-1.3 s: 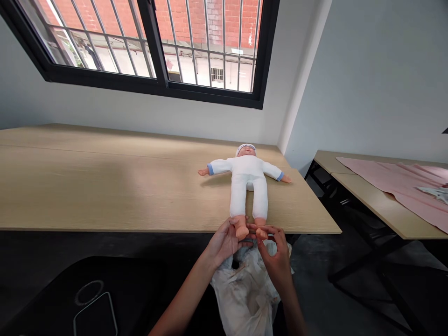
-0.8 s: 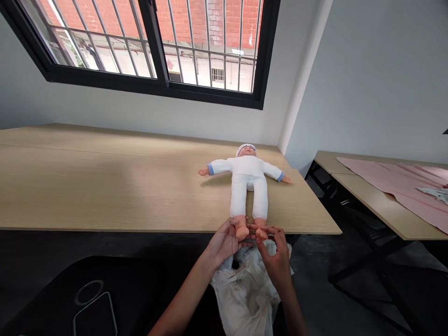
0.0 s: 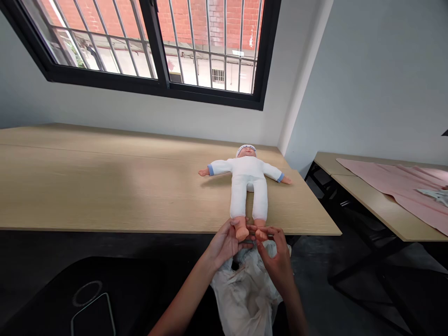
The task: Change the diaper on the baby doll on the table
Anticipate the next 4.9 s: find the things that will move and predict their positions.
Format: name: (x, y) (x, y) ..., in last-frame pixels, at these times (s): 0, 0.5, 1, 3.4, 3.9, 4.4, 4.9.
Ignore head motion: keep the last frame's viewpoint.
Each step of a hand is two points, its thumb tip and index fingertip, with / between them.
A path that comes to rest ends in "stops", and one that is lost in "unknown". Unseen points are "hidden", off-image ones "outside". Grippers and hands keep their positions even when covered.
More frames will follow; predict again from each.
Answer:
baby doll in white: (249, 180) (250, 180) (252, 179) (247, 175) (246, 162) (256, 153) (255, 153)
white diaper: (247, 288) (247, 288) (261, 290) (408, 209) (308, 206) (261, 205) (246, 201)
left hand: (240, 221)/(250, 223) (245, 214)/(259, 219) (247, 207)/(264, 206) (245, 206)/(261, 212) (238, 163)/(255, 175) (251, 135)/(267, 146) (256, 127)/(269, 137)
right hand: (260, 241)/(261, 232) outside/(260, 289) (282, 308)/(267, 294) (446, 168)/(442, 171) (297, 229)/(285, 209) (268, 233)/(252, 216) (254, 221)/(240, 207)

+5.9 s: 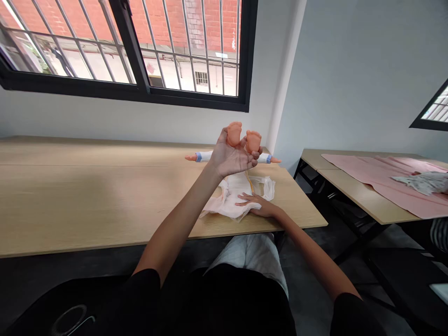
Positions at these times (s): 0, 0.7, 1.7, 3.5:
baby doll in white: (239, 153) (240, 155) (237, 173) (236, 174)
left hand: (237, 124)/(250, 137) (242, 131)/(251, 143) (236, 196)/(250, 206) (226, 206)/(227, 186)
right hand: (246, 209)/(236, 206) (243, 198)/(235, 197) (250, 217)/(244, 206) (260, 204)/(249, 205)

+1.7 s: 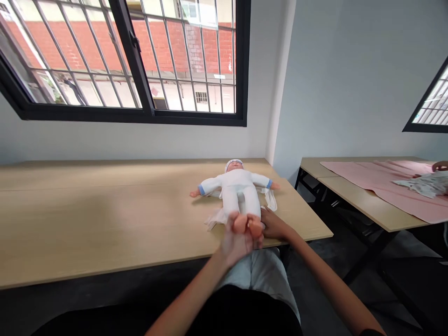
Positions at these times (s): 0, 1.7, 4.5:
left hand: (238, 211)/(253, 220) (229, 221)/(230, 201) (241, 191)/(240, 180)
right hand: (254, 231)/(247, 220) (263, 217)/(252, 218) (250, 184)/(253, 183)

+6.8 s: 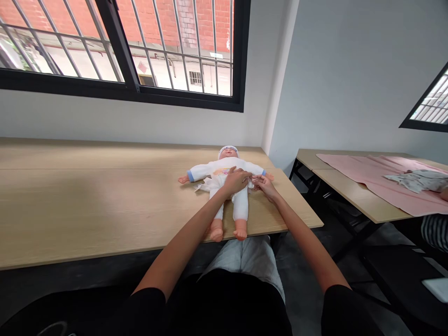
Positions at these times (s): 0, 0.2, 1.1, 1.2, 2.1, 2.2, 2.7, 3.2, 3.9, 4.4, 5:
left hand: (245, 180)/(251, 181) (246, 179)/(249, 182) (246, 179)/(248, 182) (246, 179)/(248, 182) (244, 179)/(248, 182) (244, 178)/(247, 181) (247, 179)/(247, 180) (248, 177)/(251, 175) (253, 185)/(251, 184) (259, 186)/(250, 182) (258, 185)/(256, 174)
right hand: (251, 181)/(253, 179) (252, 181)/(254, 179) (250, 184)/(250, 179) (250, 184)/(250, 179) (254, 182)/(256, 178) (254, 181)/(257, 178) (250, 188)/(252, 180) (252, 185)/(253, 178) (254, 174)/(257, 171) (253, 165)/(255, 167) (256, 165)/(257, 167)

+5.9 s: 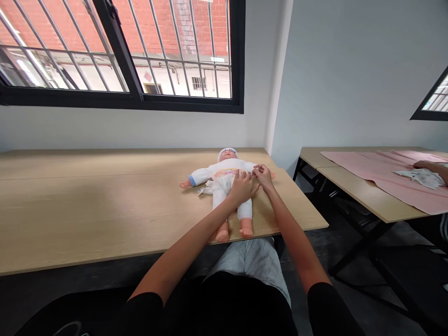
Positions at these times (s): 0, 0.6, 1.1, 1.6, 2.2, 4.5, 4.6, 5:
white diaper: (226, 180) (229, 180) (230, 180) (230, 179) (230, 180) (235, 180) stops
left hand: (258, 185)/(254, 181) (257, 186)/(255, 191) (258, 187)/(256, 192) (260, 189)/(257, 193) (261, 189)/(260, 194) (204, 175)/(202, 178) unknown
right hand: (253, 170)/(255, 167) (249, 171)/(252, 169) (249, 172)/(251, 167) (244, 174)/(247, 170) (250, 161)/(245, 166) (255, 166)/(255, 171) (245, 165)/(245, 167) (200, 188)/(203, 187)

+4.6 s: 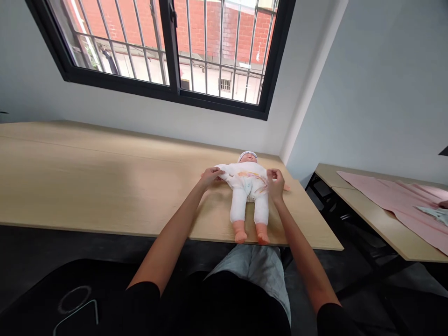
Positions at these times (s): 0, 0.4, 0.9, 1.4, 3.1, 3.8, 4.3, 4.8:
right hand: (267, 170)/(267, 172) (221, 183)/(224, 183) (238, 170)/(239, 169) (238, 165)/(237, 164) (275, 171)/(273, 167) (289, 184)/(291, 182) (284, 178)/(282, 179) (285, 179)/(284, 182)

